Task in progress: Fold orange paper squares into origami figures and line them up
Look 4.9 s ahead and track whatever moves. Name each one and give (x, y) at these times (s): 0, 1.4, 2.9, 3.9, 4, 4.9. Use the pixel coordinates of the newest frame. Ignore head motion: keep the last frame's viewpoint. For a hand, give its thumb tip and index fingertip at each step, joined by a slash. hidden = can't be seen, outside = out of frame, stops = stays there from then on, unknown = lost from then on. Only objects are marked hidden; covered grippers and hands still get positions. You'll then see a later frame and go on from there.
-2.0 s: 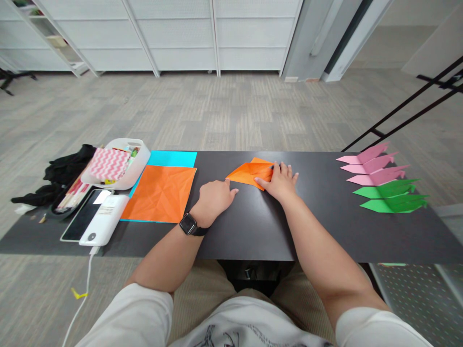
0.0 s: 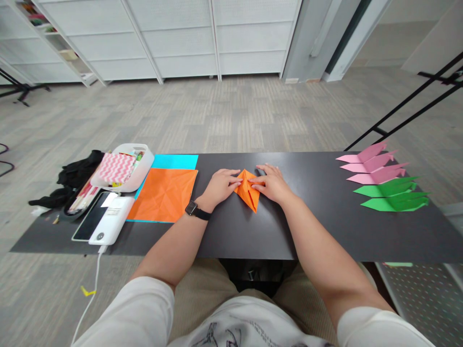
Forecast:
left hand: (238, 183)/(244, 182) (240, 185)/(243, 175) (243, 188)/(246, 177) (244, 187)/(250, 176) (245, 189)/(250, 176) (249, 205)/(252, 184)

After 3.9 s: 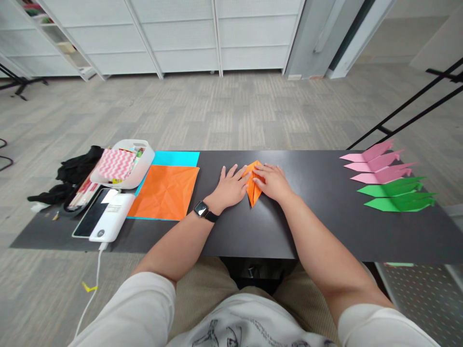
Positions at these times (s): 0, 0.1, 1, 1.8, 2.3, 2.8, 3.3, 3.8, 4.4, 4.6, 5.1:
folded orange origami paper: (253, 181) (253, 181) (253, 180) (254, 180) (253, 182) (253, 181) (254, 180) (257, 178) (256, 170) (254, 167) (259, 184)
left hand: (247, 186)/(253, 175) (247, 188)/(253, 174) (252, 204)/(254, 183) (256, 201)/(255, 175) (258, 197)/(255, 172) (255, 200)/(255, 181) (255, 201)/(256, 180) (256, 202)/(258, 184) (252, 181)/(251, 177) (238, 173)/(239, 172) (239, 184)/(250, 184)
right hand: (255, 179)/(250, 172) (254, 180)/(250, 172) (254, 180)/(250, 172) (255, 180)/(250, 172) (255, 181)/(251, 172) (255, 180)/(251, 168) (262, 169)/(264, 159) (265, 169)/(266, 160) (268, 162)/(266, 159) (274, 156)/(266, 158) (262, 171)/(260, 167)

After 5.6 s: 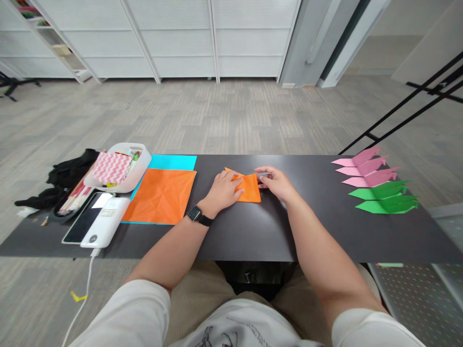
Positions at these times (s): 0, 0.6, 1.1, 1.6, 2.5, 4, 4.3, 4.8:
right hand: (257, 180)/(254, 173) (259, 184)/(252, 182) (254, 189)/(253, 190) (256, 185)/(255, 186) (255, 184)/(254, 183) (255, 178)/(258, 171) (251, 188)/(255, 171) (248, 206)/(250, 174)

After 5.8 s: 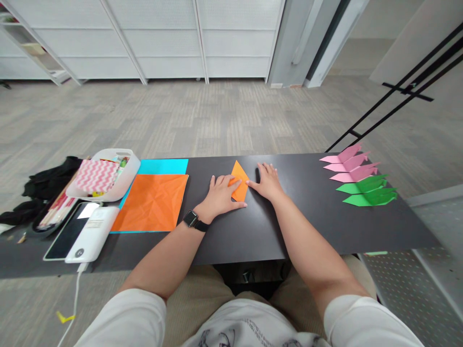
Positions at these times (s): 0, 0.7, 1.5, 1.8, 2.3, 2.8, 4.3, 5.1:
left hand: (245, 205)/(242, 184) (245, 200)/(239, 177) (232, 187)/(237, 186) (234, 187)/(235, 187) (233, 187)/(230, 186) (231, 186)/(229, 185) (230, 193)/(240, 188) (241, 200)/(247, 201)
right hand: (246, 183)/(257, 164) (246, 184)/(244, 180) (252, 180)/(247, 177) (248, 184)/(244, 181) (243, 189)/(242, 185) (242, 190)/(238, 186) (247, 185)/(238, 183) (251, 179)/(243, 178)

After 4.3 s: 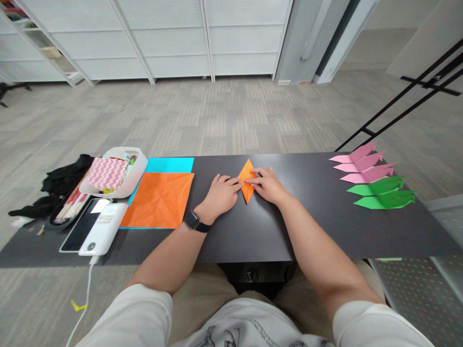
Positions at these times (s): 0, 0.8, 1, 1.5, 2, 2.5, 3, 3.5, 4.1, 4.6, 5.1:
folded orange origami paper: (247, 180) (251, 177) (251, 177) (251, 177) (252, 176) (252, 176) (250, 178) (245, 184) stops
left hand: (235, 192)/(246, 187) (246, 200)/(252, 201) (247, 202)/(251, 203) (248, 199)/(251, 194) (246, 189)/(248, 178) (245, 195)/(248, 192) (246, 193)/(248, 194) (245, 193)/(242, 182) (246, 194)/(244, 186) (243, 189)/(242, 185) (239, 186)/(242, 187)
right hand: (252, 185)/(243, 182) (256, 179)/(248, 178) (256, 179)/(248, 178) (257, 179)/(248, 177) (256, 179)/(248, 177) (256, 179)/(248, 177) (255, 180)/(247, 179) (251, 184)/(244, 174) (252, 181)/(246, 173) (251, 185)/(241, 176) (252, 185)/(248, 186)

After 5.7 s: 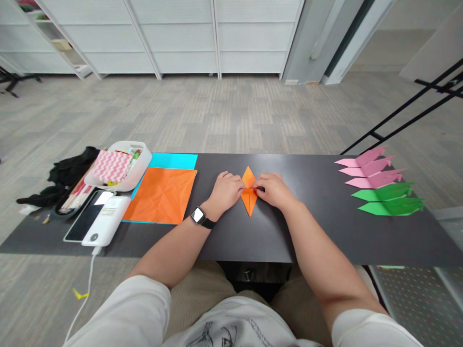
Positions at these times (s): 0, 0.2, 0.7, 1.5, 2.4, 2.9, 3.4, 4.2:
left hand: (243, 188)/(242, 193) (240, 185)/(244, 187) (241, 188)/(246, 189) (241, 196)/(251, 194) (233, 180)/(238, 177) (240, 187)/(244, 183) (241, 186)/(246, 181) (245, 191)/(249, 176)
right hand: (258, 189)/(251, 191) (259, 185)/(251, 186) (260, 187)/(250, 186) (264, 183)/(256, 184) (262, 186)/(254, 184) (255, 180)/(254, 183) (254, 178)/(251, 182) (258, 184)/(252, 178)

